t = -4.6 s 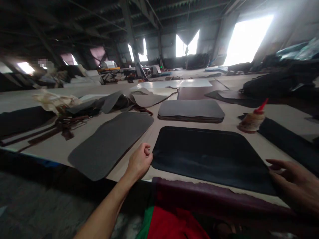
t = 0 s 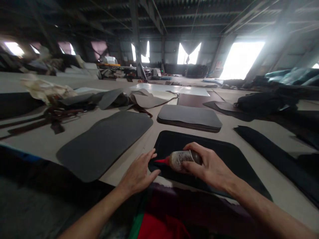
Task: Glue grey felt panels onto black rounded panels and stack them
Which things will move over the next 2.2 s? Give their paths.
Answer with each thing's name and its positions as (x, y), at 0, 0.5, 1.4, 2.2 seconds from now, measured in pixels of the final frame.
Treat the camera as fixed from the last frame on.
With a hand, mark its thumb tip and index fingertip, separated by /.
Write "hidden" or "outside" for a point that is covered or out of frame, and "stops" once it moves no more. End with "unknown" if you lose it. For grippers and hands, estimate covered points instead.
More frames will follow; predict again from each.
glue bottle with red nozzle: (181, 161) (170, 157) (162, 154) (196, 156)
right hand: (186, 163)/(185, 155) (175, 155)/(174, 152) (166, 151)/(169, 149) (195, 149)/(195, 149)

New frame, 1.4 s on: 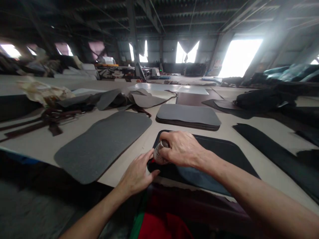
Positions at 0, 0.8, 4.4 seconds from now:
glue bottle with red nozzle: (160, 153) (194, 155) (247, 131)
grey felt panel: (105, 143) (105, 143) (103, 136)
left hand: (156, 170)/(155, 151) (156, 169)/(154, 151) (103, 146)/(106, 145)
right hand: (165, 150)/(167, 148) (194, 148)/(194, 148) (231, 148)/(229, 146)

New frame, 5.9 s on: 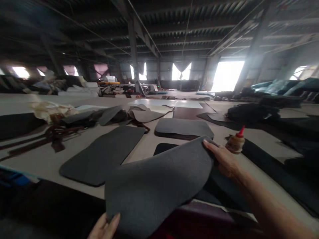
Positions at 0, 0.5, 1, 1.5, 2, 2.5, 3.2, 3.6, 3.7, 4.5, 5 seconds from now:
grey felt panel: (157, 185) (189, 150) (195, 171) (194, 169) (194, 170) (197, 171) (196, 172) (197, 173) (198, 172) (196, 171) (194, 171)
right hand: (202, 143)/(201, 144) (241, 143)/(238, 142) (241, 173)/(249, 181) (242, 177)/(250, 184) (247, 176)/(252, 174) (244, 186)/(240, 185) (243, 186)/(241, 185) (244, 186)/(241, 186) (243, 186)/(240, 185) (215, 175)/(214, 179) (219, 171)/(217, 171)

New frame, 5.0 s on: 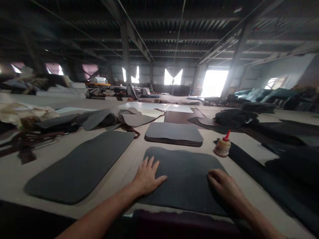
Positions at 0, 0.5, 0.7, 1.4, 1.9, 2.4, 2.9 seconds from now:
grey felt panel: (183, 179) (182, 179) (182, 179) (182, 179) (184, 183) (178, 109) (172, 130)
left hand: (165, 176)/(157, 161) (175, 168)/(174, 157) (170, 164)/(166, 152) (152, 187)/(156, 170) (126, 201)/(144, 196) (147, 112)/(147, 113) (148, 133)/(153, 131)
right hand: (208, 176)/(207, 176) (181, 160)/(182, 153) (192, 161)/(197, 154) (224, 203)/(219, 181) (252, 227)/(230, 208) (210, 115)/(211, 119) (199, 137)/(193, 136)

